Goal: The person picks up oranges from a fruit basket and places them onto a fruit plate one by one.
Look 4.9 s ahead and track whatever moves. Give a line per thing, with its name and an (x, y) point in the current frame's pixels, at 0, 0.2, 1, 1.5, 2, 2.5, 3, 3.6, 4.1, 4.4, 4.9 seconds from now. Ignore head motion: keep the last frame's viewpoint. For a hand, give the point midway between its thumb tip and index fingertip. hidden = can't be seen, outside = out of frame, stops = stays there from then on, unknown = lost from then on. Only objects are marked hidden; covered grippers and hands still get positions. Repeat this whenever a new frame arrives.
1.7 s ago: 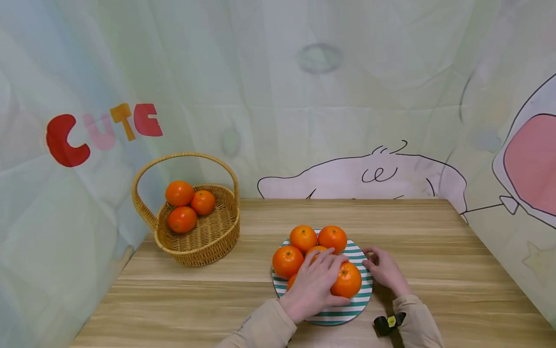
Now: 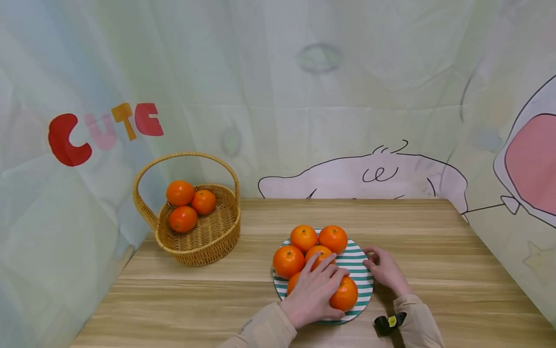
orange: (182, 219) (182, 219) (182, 219) (182, 219) (182, 219) (182, 219) (184, 219) (188, 232) (191, 226) (192, 223) (212, 218)
left hand: (335, 291) (335, 292) (333, 293) (324, 266) (217, 210) (181, 214) (185, 220) (190, 231) (187, 222) (188, 219) (209, 212)

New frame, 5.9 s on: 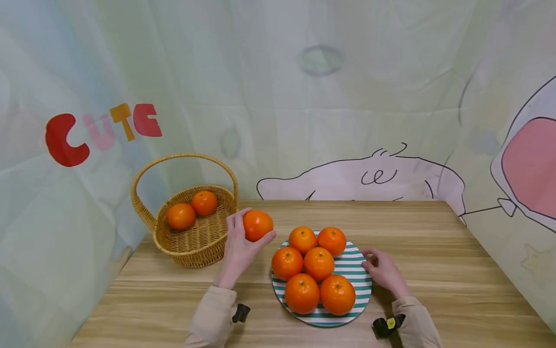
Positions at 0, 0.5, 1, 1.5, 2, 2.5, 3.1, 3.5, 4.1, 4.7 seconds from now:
orange: (257, 225) (266, 224) (275, 222) (288, 220) (301, 221) (319, 223) (340, 227) (348, 235) (352, 248) (354, 258)
left hand: (253, 219) (259, 221) (270, 218) (284, 216) (293, 218) (312, 219) (333, 225) (342, 232) (347, 246) (347, 257)

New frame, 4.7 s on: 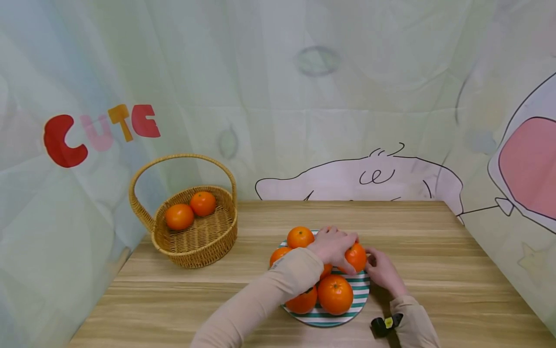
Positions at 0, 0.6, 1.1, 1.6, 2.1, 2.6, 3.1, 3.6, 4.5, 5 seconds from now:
left hand: (345, 257) (344, 264) (345, 265) (345, 264) (344, 263) (344, 251) (282, 209) (203, 202) (182, 212) (184, 216)

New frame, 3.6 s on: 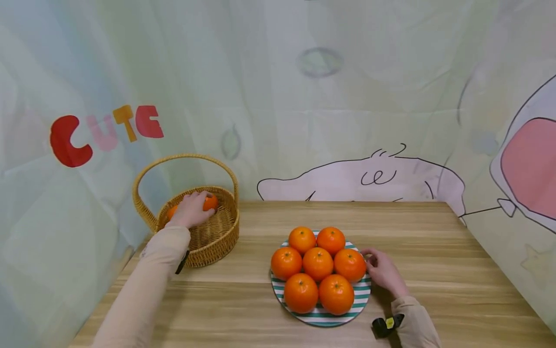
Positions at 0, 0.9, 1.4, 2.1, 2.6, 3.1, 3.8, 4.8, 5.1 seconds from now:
orange: (180, 215) (182, 214) (183, 215) (184, 217) (191, 227) (194, 225) (195, 213) (221, 207) (238, 205)
left hand: (205, 202) (184, 212) (186, 215) (183, 217) (184, 226) (188, 225) (187, 207) (215, 201) (235, 201)

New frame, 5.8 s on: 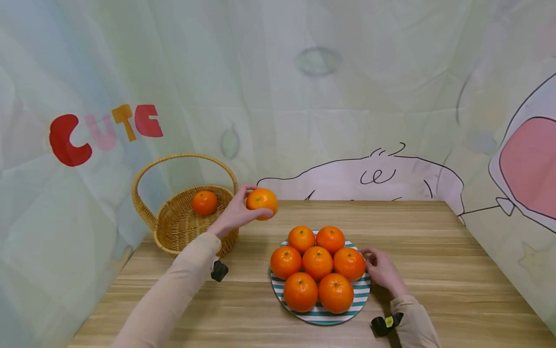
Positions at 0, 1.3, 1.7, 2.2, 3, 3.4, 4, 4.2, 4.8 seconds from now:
orange: (262, 204) (308, 219) (313, 223) (317, 228) stops
left hand: (255, 200) (302, 216) (306, 219) (309, 222) (311, 224) (311, 224) (311, 224) (311, 225) (292, 205)

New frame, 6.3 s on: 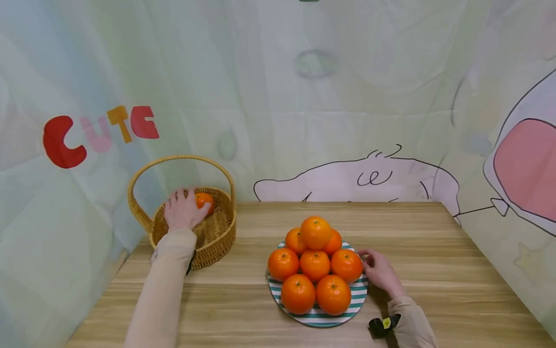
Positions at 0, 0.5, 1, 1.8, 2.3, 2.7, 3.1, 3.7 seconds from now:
orange: (202, 204) (202, 204) (202, 204) (202, 206) (205, 214) (205, 220) (205, 222) (208, 216)
left hand: (193, 195) (196, 200) (199, 207) (199, 204) (204, 213) (204, 221) (204, 221) (204, 213)

